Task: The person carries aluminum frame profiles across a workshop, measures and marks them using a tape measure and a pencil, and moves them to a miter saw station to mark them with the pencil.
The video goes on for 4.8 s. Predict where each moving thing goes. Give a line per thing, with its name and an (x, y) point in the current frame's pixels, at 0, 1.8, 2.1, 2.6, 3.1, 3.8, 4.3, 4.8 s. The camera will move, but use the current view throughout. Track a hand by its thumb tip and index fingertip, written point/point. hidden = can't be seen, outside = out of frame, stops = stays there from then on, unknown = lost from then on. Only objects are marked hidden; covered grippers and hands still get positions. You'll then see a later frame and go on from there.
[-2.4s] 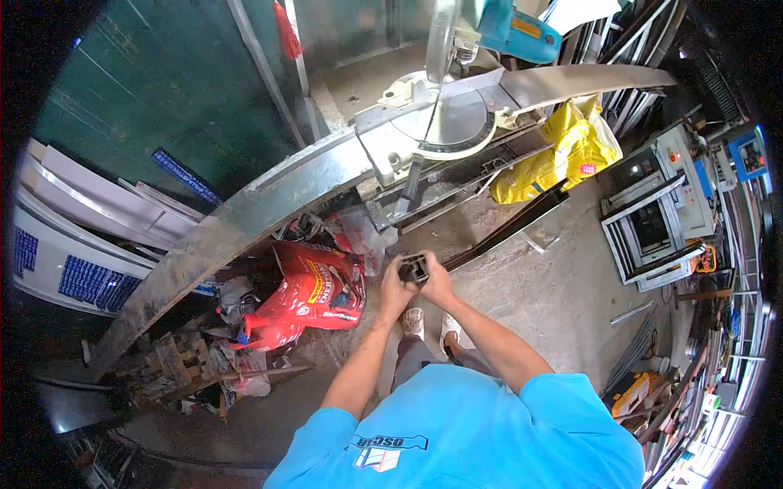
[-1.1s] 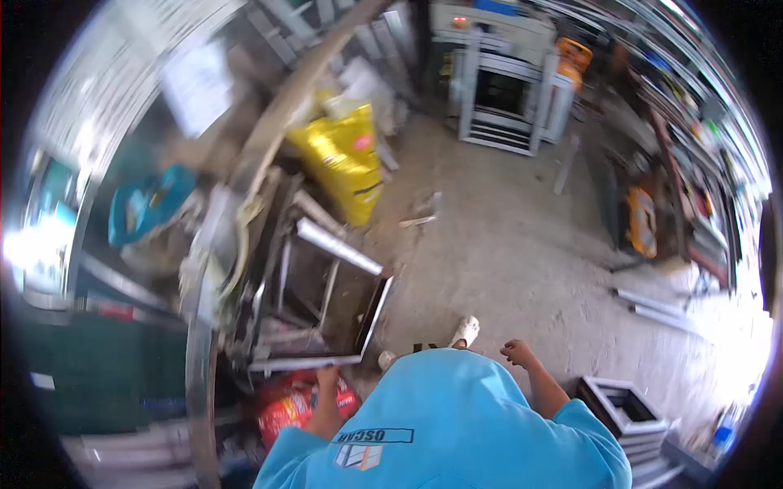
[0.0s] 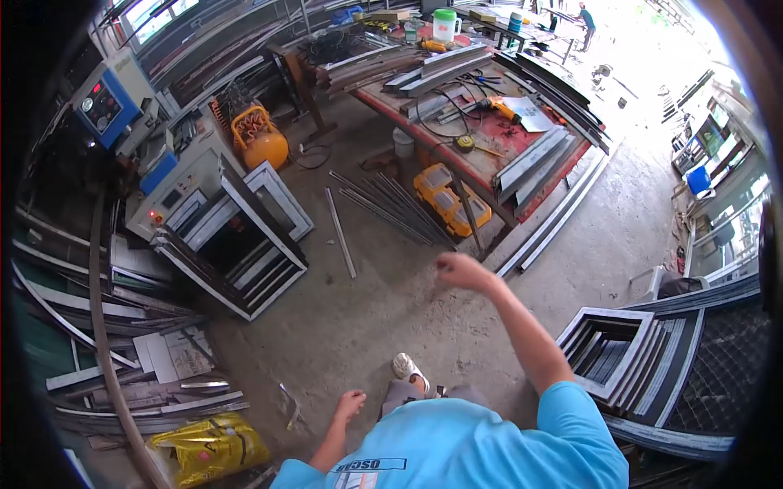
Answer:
yellow pencil with red eraser: (487, 152) (415, 286) (401, 380) (335, 470) outside outside hidden hidden
left hand: (363, 395)/(361, 392) (571, 485)/outside unknown
right hand: (438, 277)/(435, 263) (432, 280)/(428, 275) (407, 373)/(411, 359) (334, 469)/(335, 464) outside outside outside outside

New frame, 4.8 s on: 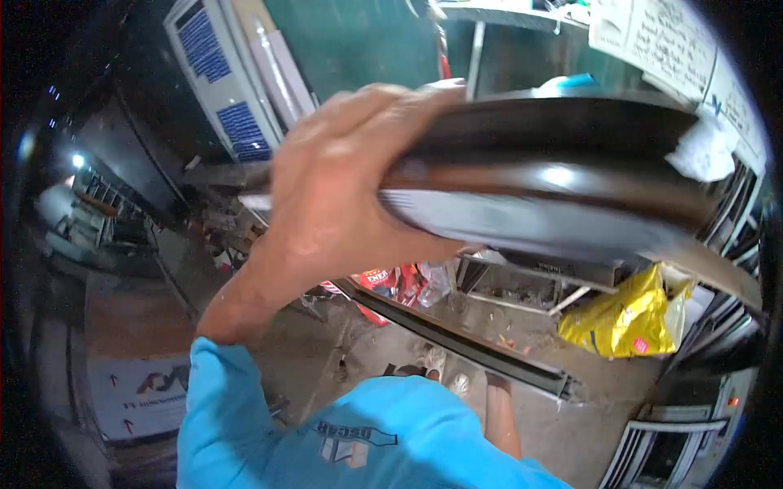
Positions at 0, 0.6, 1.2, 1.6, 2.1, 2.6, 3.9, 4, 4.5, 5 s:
three-sided brown and white aluminum frame: (355, 263) (305, 214) (324, 217) (305, 232) (379, 230) (390, 237) (360, 232) stops
yellow pencil with red eraser: hidden hidden hidden (474, 377) (496, 296) (522, 207) (519, 189) stops
left hand: (424, 217)/(441, 92) (447, 171)/(456, 142) (473, 182)/(479, 167) (432, 179)/(448, 164) (432, 191)/(447, 173) (431, 186)/(448, 163) stops
right hand: (528, 348)/(510, 344) (501, 398)/(490, 386) (472, 379)/(465, 365) (473, 355)/(466, 344) (490, 279)/(484, 285) (504, 185)/(505, 183) (503, 180)/(506, 176) stops

